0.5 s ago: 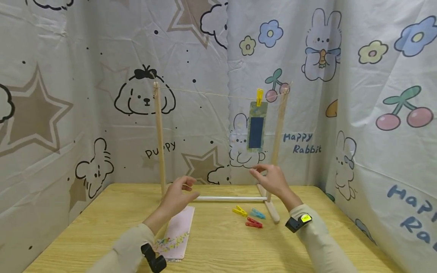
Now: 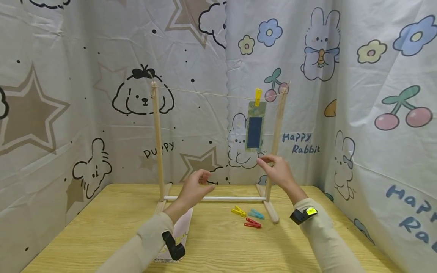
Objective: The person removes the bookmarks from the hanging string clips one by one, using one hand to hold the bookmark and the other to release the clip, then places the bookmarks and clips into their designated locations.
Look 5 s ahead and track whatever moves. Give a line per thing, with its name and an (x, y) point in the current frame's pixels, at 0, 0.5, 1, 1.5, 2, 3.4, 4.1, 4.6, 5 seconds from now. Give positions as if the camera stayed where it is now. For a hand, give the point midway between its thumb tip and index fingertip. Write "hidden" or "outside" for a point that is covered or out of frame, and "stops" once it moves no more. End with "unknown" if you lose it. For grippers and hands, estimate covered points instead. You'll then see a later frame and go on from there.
left hand: (214, 179) (221, 170) (226, 162) (234, 155) (243, 151) (248, 148) stops
right hand: (256, 159) (259, 147) (260, 136) (259, 123) (259, 114) (261, 93) stops

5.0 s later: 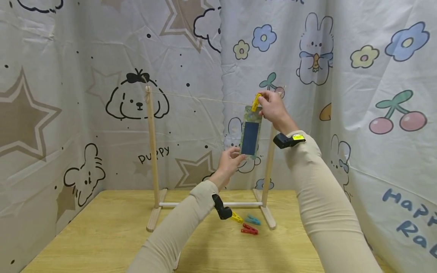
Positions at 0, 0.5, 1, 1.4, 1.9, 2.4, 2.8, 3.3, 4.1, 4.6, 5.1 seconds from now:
green and navy bookmark: (251, 132) (250, 131) (248, 131) (248, 130) (248, 131) (244, 134) (239, 136) (235, 139) (229, 149) (225, 158) (214, 164)
yellow clothespin: (256, 102) (256, 101) (258, 96) (260, 95) (257, 97) (257, 103) (255, 109) (252, 116) (250, 130) (249, 140) (248, 153)
left hand: (244, 153) (244, 151) (242, 151) (242, 152) (241, 152) (237, 154) (233, 156) (229, 159) (222, 170) (218, 178) (209, 185)
right hand: (257, 97) (259, 96) (263, 94) (264, 92) (260, 93) (259, 97) (257, 103) (252, 110) (250, 123) (249, 133) (248, 145)

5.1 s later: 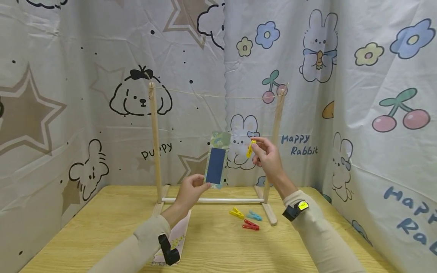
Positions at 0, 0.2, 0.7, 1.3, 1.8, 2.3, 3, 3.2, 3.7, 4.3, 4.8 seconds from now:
green and navy bookmark: (216, 160) (214, 163) (210, 168) (199, 177) (193, 187) (185, 194) (179, 205) (177, 210) (175, 224) (172, 229) (174, 232)
yellow clothespin: (251, 149) (251, 153) (251, 160) (251, 173) (246, 190) (239, 202) (234, 213) (233, 215) (234, 218) stops
left hand: (211, 181) (208, 183) (205, 189) (194, 197) (188, 207) (180, 214) (171, 222) (169, 226) (167, 235) (165, 241) (167, 243)
right hand: (251, 141) (251, 145) (250, 152) (250, 165) (242, 182) (234, 195) (229, 211) (229, 212) (231, 216) stops

